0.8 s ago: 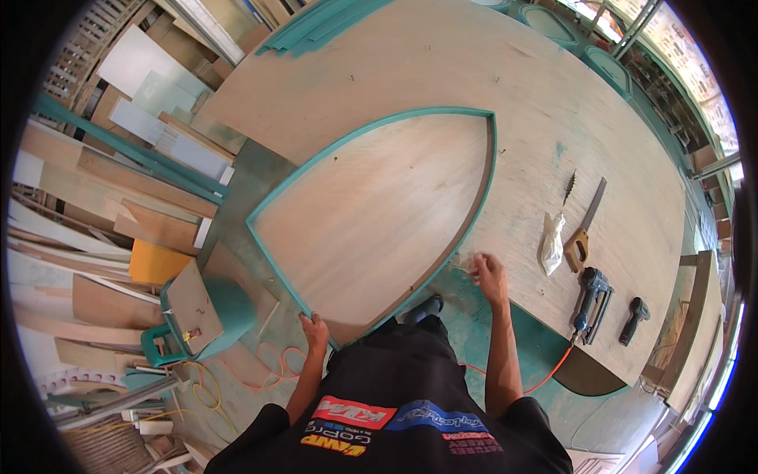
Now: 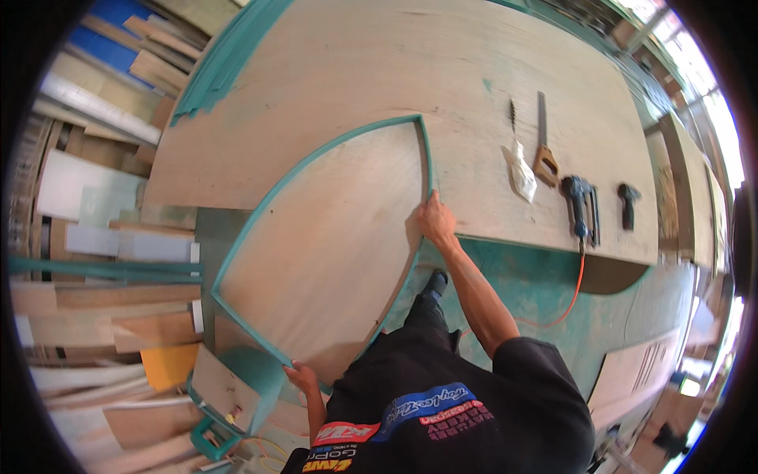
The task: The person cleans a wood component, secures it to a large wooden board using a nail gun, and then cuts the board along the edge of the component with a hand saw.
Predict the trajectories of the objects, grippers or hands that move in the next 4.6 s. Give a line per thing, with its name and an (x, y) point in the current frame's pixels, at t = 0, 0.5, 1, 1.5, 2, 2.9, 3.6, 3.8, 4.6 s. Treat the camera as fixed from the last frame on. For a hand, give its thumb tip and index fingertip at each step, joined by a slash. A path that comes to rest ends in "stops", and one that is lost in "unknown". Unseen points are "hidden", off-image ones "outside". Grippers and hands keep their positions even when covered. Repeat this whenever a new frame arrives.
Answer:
boat-shaped wooden panel with teal rim: (332, 237) (309, 225) (339, 209) (350, 193) (361, 182) (365, 159) (368, 152) (361, 160) (357, 143)
left hand: (292, 361)/(282, 362) (233, 308)/(230, 308) (238, 239)/(232, 239) (236, 210)/(231, 208) (244, 206)/(241, 204) (257, 146)/(254, 142) (257, 139)/(251, 138) (254, 143)/(249, 142) (265, 133)/(261, 129)
right hand: (423, 205)/(437, 190) (402, 225)/(431, 204) (434, 249)/(465, 246) (422, 251)/(456, 253) (427, 254)/(458, 258) (418, 238)/(449, 250) (417, 226)/(448, 238) (409, 238)/(440, 251) (420, 232)/(447, 248)

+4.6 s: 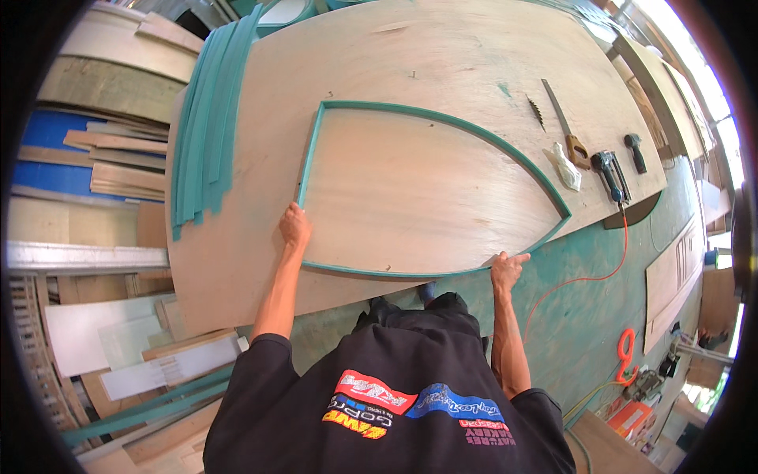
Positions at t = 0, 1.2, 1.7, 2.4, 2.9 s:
boat-shaped wooden panel with teal rim: (417, 192) (425, 199) (445, 201) (471, 204) (464, 196)
left hand: (302, 213)/(295, 210) (297, 224)/(291, 225) (323, 256)/(308, 253) (511, 237)/(503, 233) (512, 245)/(506, 243)
right hand: (504, 253)/(529, 256) (498, 245)/(522, 248) (494, 247)/(521, 249) (540, 351)/(536, 351) (540, 311)/(537, 312)

